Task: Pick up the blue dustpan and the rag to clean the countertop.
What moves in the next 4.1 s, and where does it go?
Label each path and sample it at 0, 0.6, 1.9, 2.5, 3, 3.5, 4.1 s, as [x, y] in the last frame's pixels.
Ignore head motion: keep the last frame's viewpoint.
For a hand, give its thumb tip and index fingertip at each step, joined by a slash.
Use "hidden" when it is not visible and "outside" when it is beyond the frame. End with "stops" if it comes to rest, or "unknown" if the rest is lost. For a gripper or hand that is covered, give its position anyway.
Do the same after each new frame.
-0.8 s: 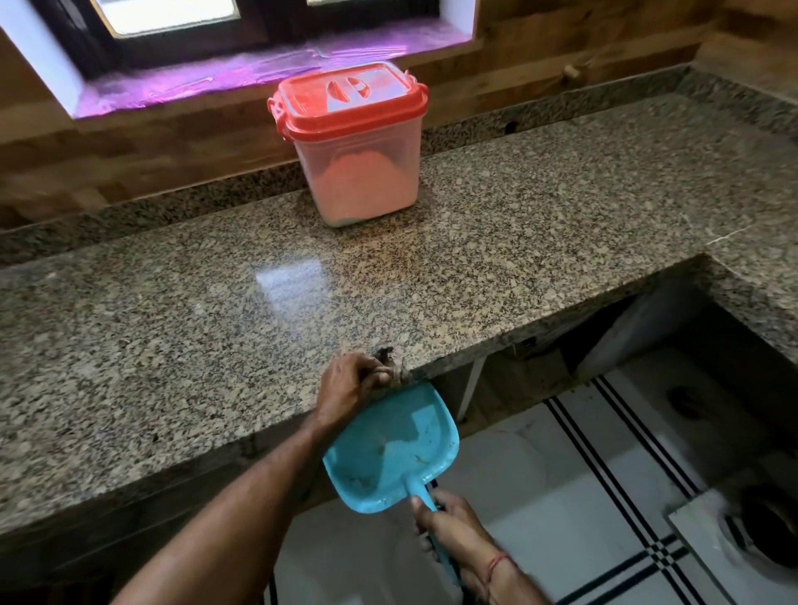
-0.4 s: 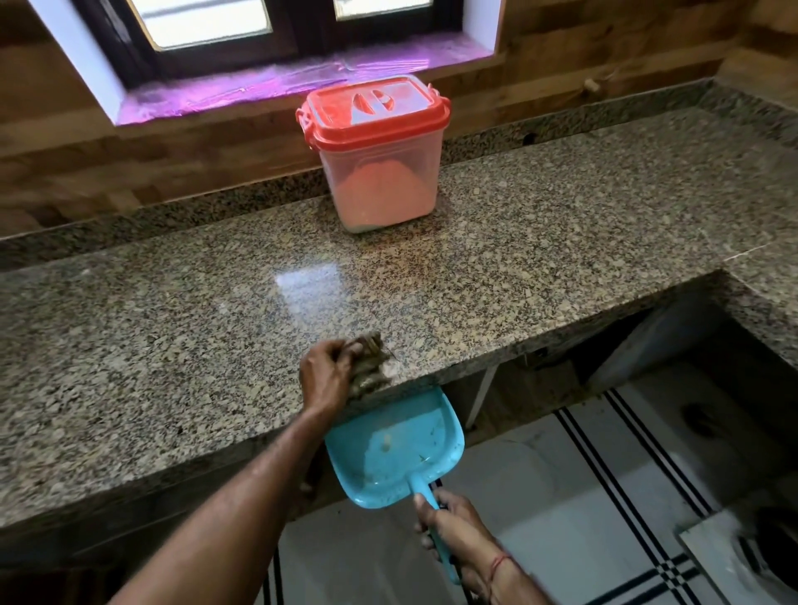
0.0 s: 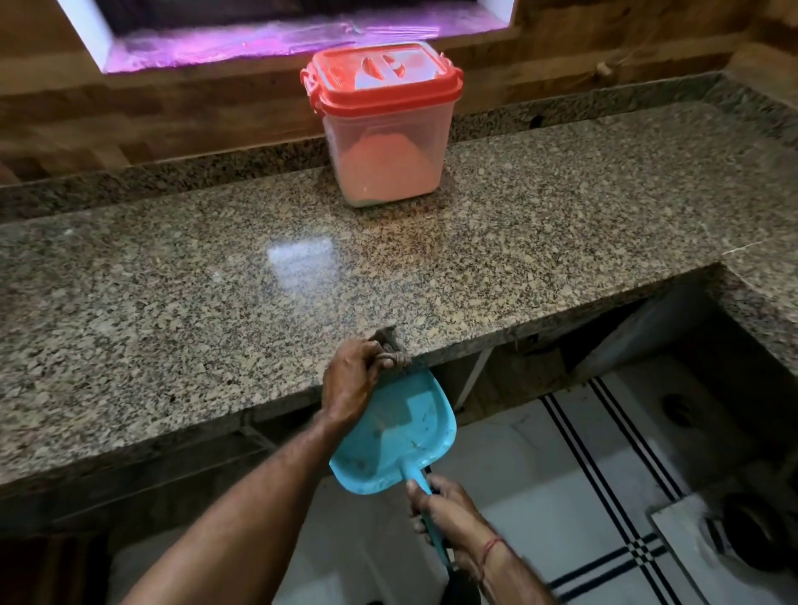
blue plastic dustpan: [395, 434] [200, 585] outside outside outside outside hidden
olive-brown rag: [387, 351] [117, 563] outside outside outside outside outside
left hand: [389, 361]/[384, 365] [103, 571]/[110, 584] outside outside outside outside outside
right hand: [407, 481]/[403, 490] outside outside outside outside outside outside

